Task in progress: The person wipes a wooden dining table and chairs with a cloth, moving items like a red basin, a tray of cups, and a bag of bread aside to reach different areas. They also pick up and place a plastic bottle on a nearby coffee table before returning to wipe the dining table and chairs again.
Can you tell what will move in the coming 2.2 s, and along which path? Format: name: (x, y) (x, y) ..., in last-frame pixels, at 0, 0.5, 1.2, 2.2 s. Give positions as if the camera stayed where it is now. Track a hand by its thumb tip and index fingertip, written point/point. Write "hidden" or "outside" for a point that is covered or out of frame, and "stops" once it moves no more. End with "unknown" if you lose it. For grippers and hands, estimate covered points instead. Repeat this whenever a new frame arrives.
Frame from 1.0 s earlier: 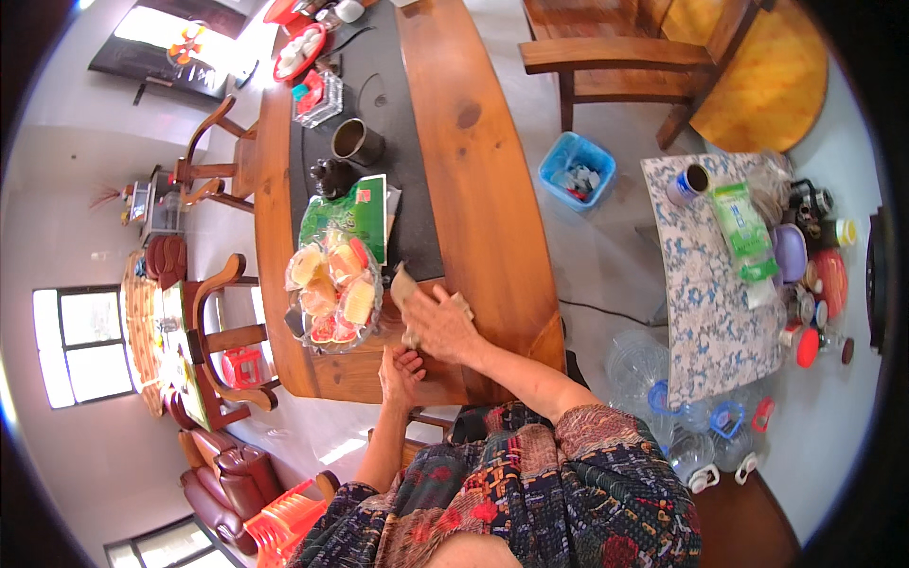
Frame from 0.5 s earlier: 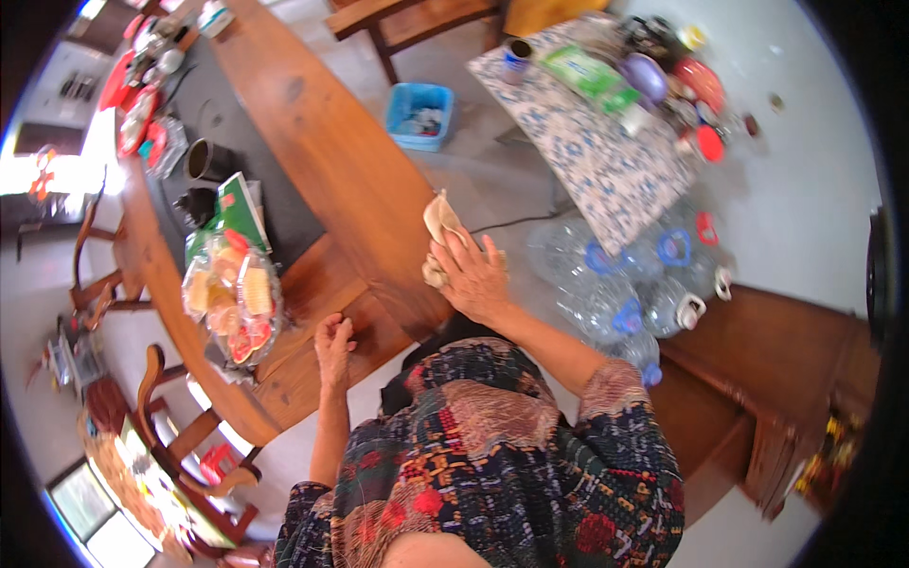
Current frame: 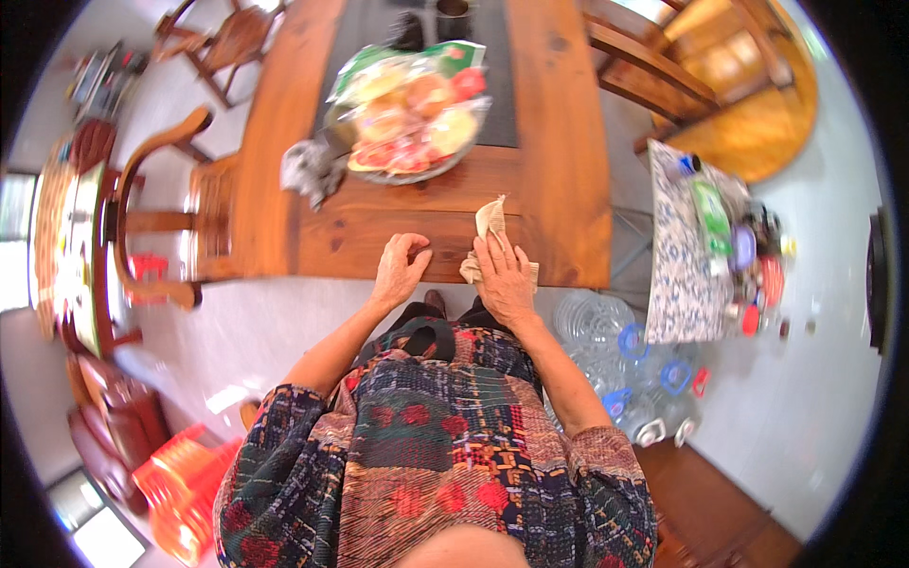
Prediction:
beige wiping cloth: (493, 244) (362, 239) (404, 245) (308, 172)
crumpled gray rag: (311, 170) (311, 170) (281, 243) (248, 292)
left hand: (426, 253)/(422, 244) (319, 213)/(293, 198) (312, 247)/(297, 232) (254, 288)/(249, 285)
right hand: (479, 275)/(478, 241) (378, 272)/(353, 241) (414, 281)/(388, 252) (300, 184)/(303, 152)

